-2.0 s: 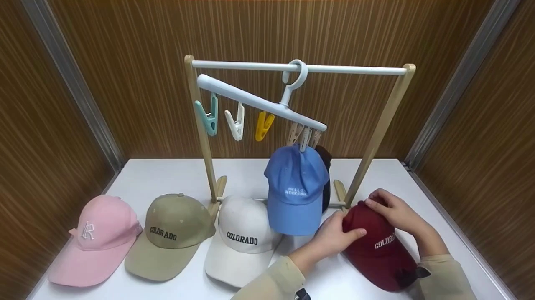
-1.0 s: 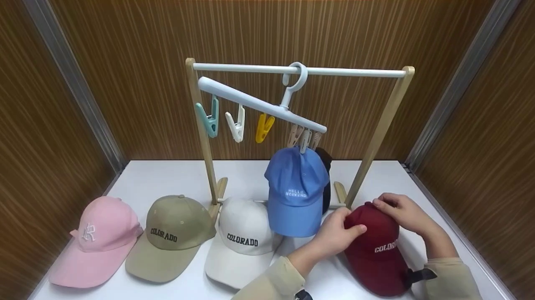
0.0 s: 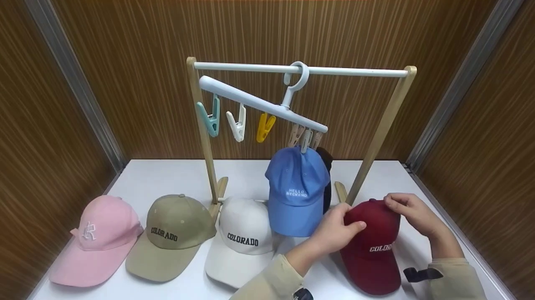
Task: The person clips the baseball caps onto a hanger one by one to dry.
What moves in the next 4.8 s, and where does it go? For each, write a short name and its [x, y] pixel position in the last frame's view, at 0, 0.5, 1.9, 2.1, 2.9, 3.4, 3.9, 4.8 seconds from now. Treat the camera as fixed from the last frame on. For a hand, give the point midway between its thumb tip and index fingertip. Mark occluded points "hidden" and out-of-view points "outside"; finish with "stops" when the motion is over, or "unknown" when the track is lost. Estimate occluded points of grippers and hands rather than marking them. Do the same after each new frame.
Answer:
maroon Colorado baseball cap: [371, 246] [368, 241] [359, 230] [356, 229] [341, 227] [330, 226] [320, 222] [310, 217]
left hand: [365, 219] [364, 216] [358, 204] [356, 202] [342, 199] [333, 195] [321, 191] [306, 185]
right hand: [389, 205] [389, 204] [385, 195] [384, 194] [374, 193] [363, 192] [353, 188] [337, 181]

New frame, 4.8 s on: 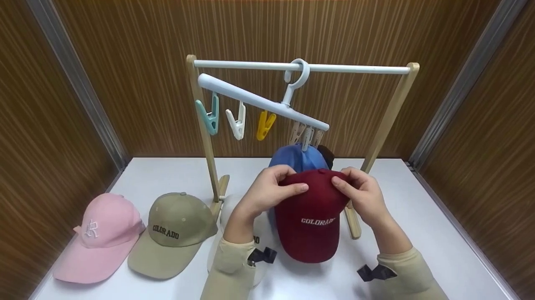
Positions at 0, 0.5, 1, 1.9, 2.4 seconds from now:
maroon Colorado baseball cap: [311, 215] [308, 214] [304, 214] [294, 212] hidden
left hand: [307, 183] [304, 181] [300, 178] [292, 173] unknown
right hand: [338, 179] [333, 179] [324, 176] [311, 175] unknown

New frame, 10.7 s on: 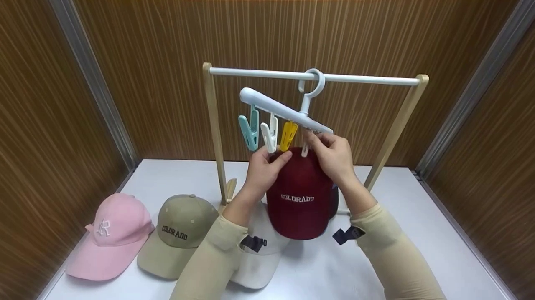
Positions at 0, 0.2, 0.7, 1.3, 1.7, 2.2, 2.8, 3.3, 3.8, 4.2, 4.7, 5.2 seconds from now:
left hand: [294, 150] [294, 148] [289, 152] [281, 162] [279, 167] [273, 176] [264, 182] [257, 186] [255, 187] [254, 188] stops
right hand: [311, 137] [311, 137] [315, 151] [319, 162] [323, 168] [328, 180] [327, 190] [320, 196] [313, 203] [307, 207] [301, 212] [291, 216]

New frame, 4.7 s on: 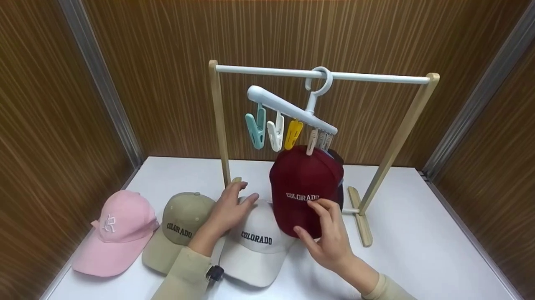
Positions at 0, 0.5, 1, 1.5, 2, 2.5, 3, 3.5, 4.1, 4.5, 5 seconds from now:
left hand: [256, 186] [255, 187] [255, 188] [255, 189] [255, 192] [255, 194] [256, 195] [256, 197] [256, 197] [255, 197] [252, 199]
right hand: [307, 211] [297, 216] [281, 218] [274, 216] [272, 215] [276, 212] [277, 211] [282, 207] [279, 205] stops

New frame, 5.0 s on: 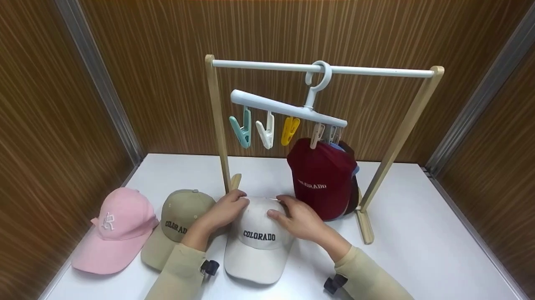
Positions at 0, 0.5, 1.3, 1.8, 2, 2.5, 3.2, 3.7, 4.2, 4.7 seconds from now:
white Colorado baseball cap: [258, 240] [259, 241] [261, 244] [263, 244] [263, 244] [264, 241] [264, 237] [264, 233] [265, 229] [265, 225]

